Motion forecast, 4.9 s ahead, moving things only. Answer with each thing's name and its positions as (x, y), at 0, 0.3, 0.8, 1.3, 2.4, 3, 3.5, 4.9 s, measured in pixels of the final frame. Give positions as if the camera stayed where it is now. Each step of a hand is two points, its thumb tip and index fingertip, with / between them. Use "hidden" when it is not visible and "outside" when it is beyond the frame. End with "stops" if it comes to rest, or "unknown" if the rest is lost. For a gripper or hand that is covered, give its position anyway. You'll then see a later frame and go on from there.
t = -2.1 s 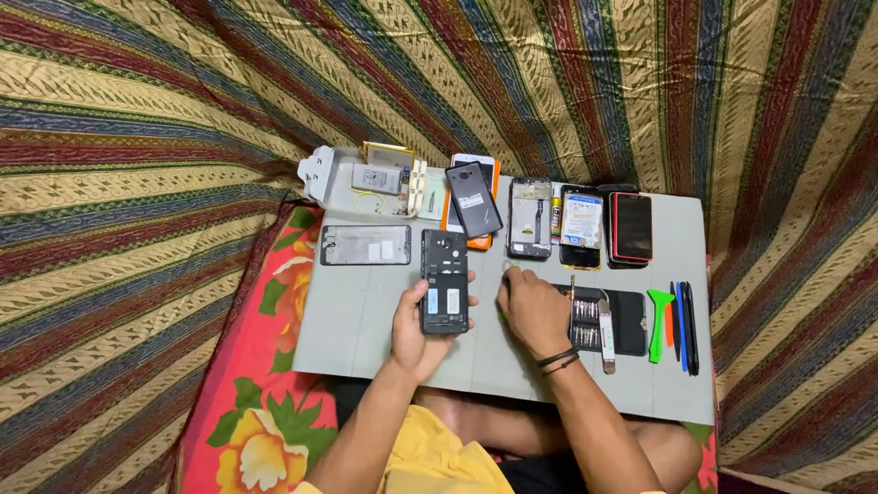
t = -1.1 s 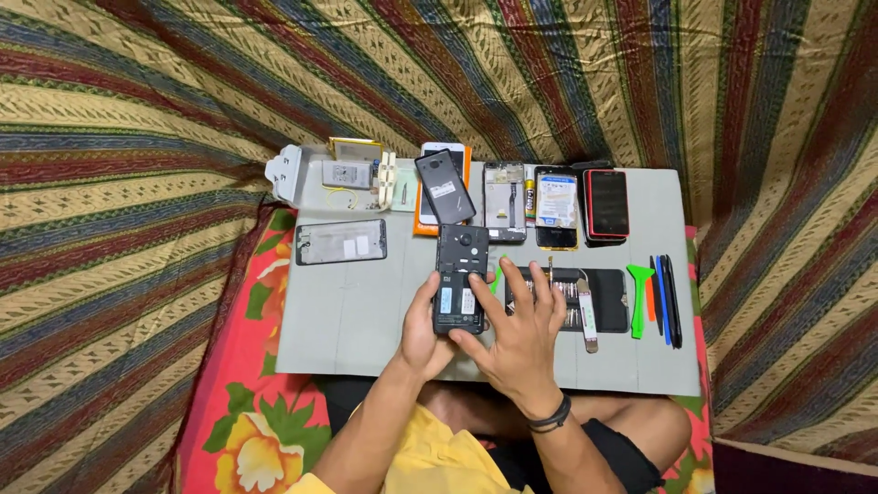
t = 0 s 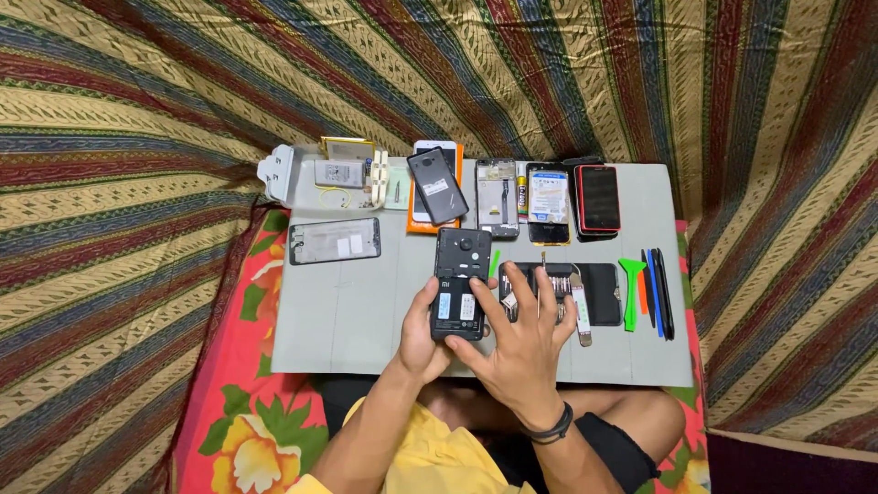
black smartphone without back cover: (461, 284) (462, 284) (464, 285) (468, 286) (488, 288) (470, 300) (470, 300) (443, 303)
left hand: (433, 281)/(473, 272) (432, 281)/(473, 272) (433, 285)/(474, 285) (439, 289)/(477, 291) (479, 299)/(459, 258) (483, 283)/(467, 241) (483, 283)/(468, 248) (445, 288)/(452, 284)
right hand: (444, 340)/(474, 283) (445, 342)/(473, 285) (434, 350)/(454, 293) (434, 346)/(458, 287) (530, 297)/(505, 284) (502, 324)/(487, 295) (495, 328)/(487, 294) (487, 329)/(484, 319)

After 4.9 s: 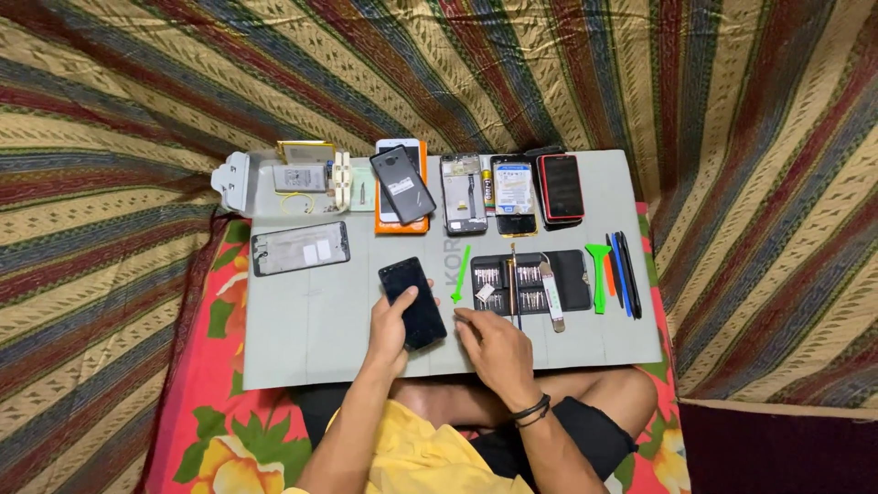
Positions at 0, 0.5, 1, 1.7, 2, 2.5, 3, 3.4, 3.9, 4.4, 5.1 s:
black smartphone without back cover: (413, 303) (416, 303) (417, 306) (425, 324) (423, 323) (413, 322) (402, 312) (403, 322) stops
flat metal pry tool with white label: (551, 294) (551, 294) (553, 291) (501, 259) (500, 258) (496, 288) (504, 285) (512, 283) (492, 287) (484, 289) (487, 293)
left hand: (414, 288)/(421, 283) (418, 288)/(425, 283) (417, 288)/(419, 284) (424, 308)/(434, 292) (423, 312)/(431, 297) (409, 301)/(419, 293) (396, 301)/(403, 283) (413, 300)/(406, 278) (422, 308)/(406, 290) (426, 309)/(408, 282) (432, 313)/(405, 274)
right hand: (459, 325)/(455, 316) (519, 315)/(522, 314) (554, 316)/(562, 304) (487, 267)/(489, 250) (487, 263)/(491, 247) (493, 298)/(502, 264) (460, 335)/(464, 337) (491, 278)/(489, 254) (468, 281)/(458, 267) (457, 281)/(442, 270) (460, 281)/(445, 272)

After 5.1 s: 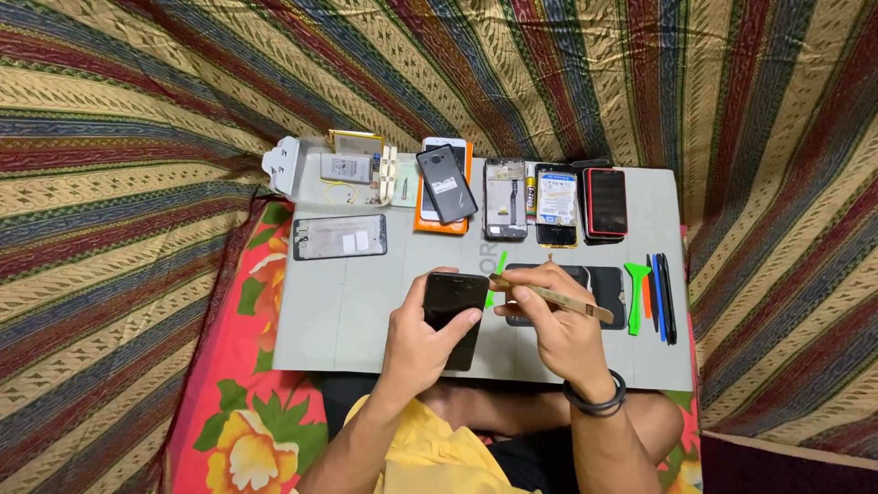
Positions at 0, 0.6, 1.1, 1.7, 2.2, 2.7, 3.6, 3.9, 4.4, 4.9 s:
black smartphone without back cover: (453, 318) (455, 320) (459, 318) (461, 317) (464, 317) (472, 318) (469, 318) (468, 317) (467, 311) (466, 307)
flat metal pry tool with white label: (553, 298) (554, 304) (561, 281) (560, 281) (562, 301) (561, 291) (552, 297) (554, 308) (550, 322) (543, 309)
left hand: (481, 313)/(455, 271) (482, 313)/(456, 273) (489, 325)/(462, 276) (495, 332)/(457, 268) (494, 328)/(460, 267) (504, 339)/(467, 265) (498, 338)/(452, 253) (499, 335)/(451, 252) (501, 324)/(452, 256) (490, 319)/(453, 258)
right hand: (515, 284)/(500, 273) (515, 290)/(500, 278) (533, 285)/(514, 277) (533, 290)/(516, 278) (517, 299)/(502, 291) (528, 304)/(513, 290) (510, 297)/(502, 283) (510, 296)/(505, 282) (514, 298)/(511, 286) (505, 294)/(502, 281)

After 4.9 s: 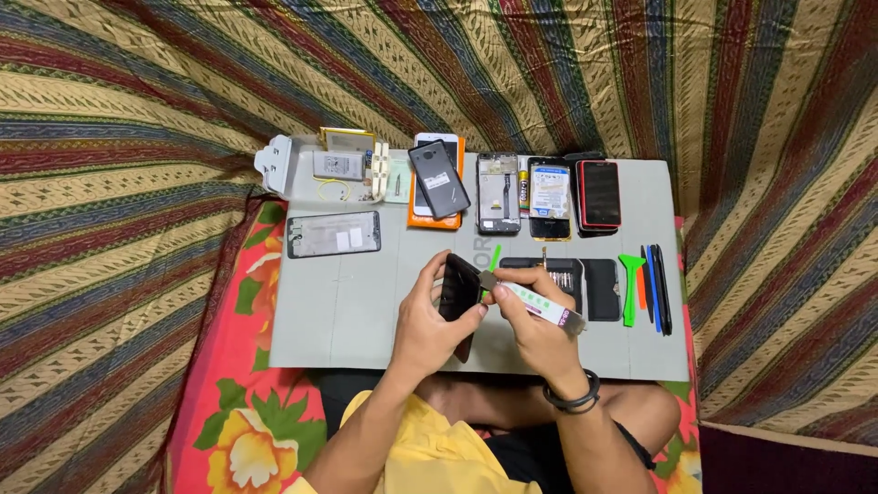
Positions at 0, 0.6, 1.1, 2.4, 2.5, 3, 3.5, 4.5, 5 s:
black smartphone without back cover: (460, 302) (468, 309) (461, 297) (454, 280) (454, 280) (452, 277) stops
flat metal pry tool with white label: (535, 302) (528, 301) (517, 340) (515, 347) (516, 347) (516, 344) (525, 325) (520, 341) (520, 345)
left hand: (484, 313)/(446, 252) (482, 308)/(461, 258) (466, 291)/(454, 251) (465, 278)/(432, 237) (466, 277)/(432, 236) (464, 272)/(429, 232) stops
right hand: (497, 288)/(494, 275) (490, 287)/(488, 270) (493, 329)/(497, 309) (492, 334)/(485, 319) (492, 336)/(486, 318) (492, 334)/(485, 318) (496, 320)/(486, 309) (495, 320)/(482, 312) (496, 332)/(490, 316)

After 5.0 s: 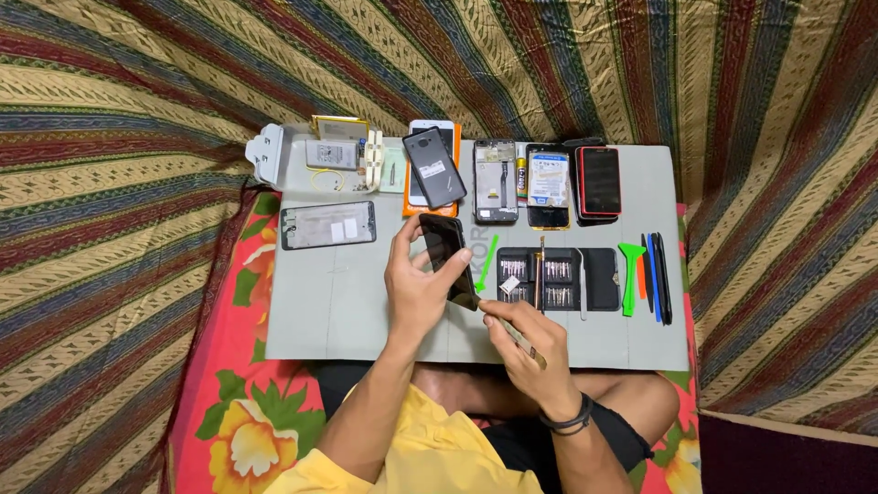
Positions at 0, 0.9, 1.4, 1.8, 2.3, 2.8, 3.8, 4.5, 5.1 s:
black smartphone without back cover: (449, 262) (461, 271) (459, 274) (450, 277) (451, 280) (446, 293) (454, 290) (481, 322) (488, 300)
flat metal pry tool with white label: (514, 336) (531, 324) (498, 332) (489, 332) (510, 329) (632, 298) (622, 288) stops
left hand: (464, 259)/(423, 217) (451, 263)/(446, 219) (431, 263)/(449, 221) (416, 255)/(447, 222) (419, 260)/(464, 231) (435, 272)/(450, 271) (439, 275)/(445, 266) (468, 319)/(477, 311) (480, 318)/(484, 286)
right hand: (491, 323)/(484, 307) (489, 319)/(503, 281) (456, 326)/(501, 278) (477, 320)/(496, 284) (509, 314)/(518, 279) (629, 297)/(610, 278) (584, 273)/(590, 269) (509, 349)/(505, 342) (514, 340)/(511, 323)

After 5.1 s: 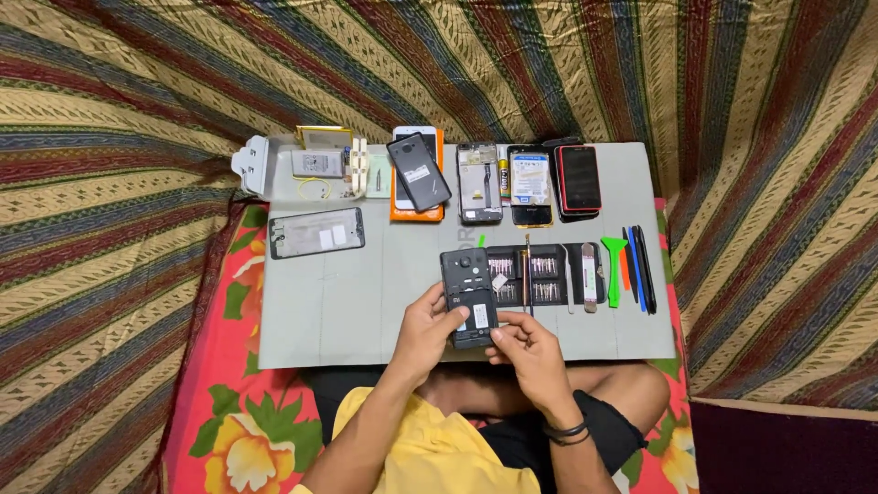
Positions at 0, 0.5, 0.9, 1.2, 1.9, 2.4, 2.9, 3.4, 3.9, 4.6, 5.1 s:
black smartphone without back cover: (469, 298) (463, 305) (457, 313) (455, 314) (455, 316) (456, 315) (475, 294) (472, 281) stops
left hand: (462, 315)/(464, 284) (446, 307)/(428, 249) (439, 310)/(430, 265) (437, 310)/(427, 267) (437, 308)/(427, 268) (438, 308)/(429, 268) (416, 281)/(416, 275) (437, 297)/(446, 287) (456, 313)/(455, 285) (454, 311)/(456, 281) (445, 302)/(451, 285)
right hand: (497, 336)/(494, 319) (494, 344)/(490, 327) (487, 349)/(483, 332) (486, 350)/(483, 333) (486, 349)/(483, 334) (486, 349)/(481, 333) (504, 335)/(500, 317) (501, 322)/(496, 305) (497, 323)/(495, 302) (499, 325)/(491, 306) (499, 327)/(492, 312)

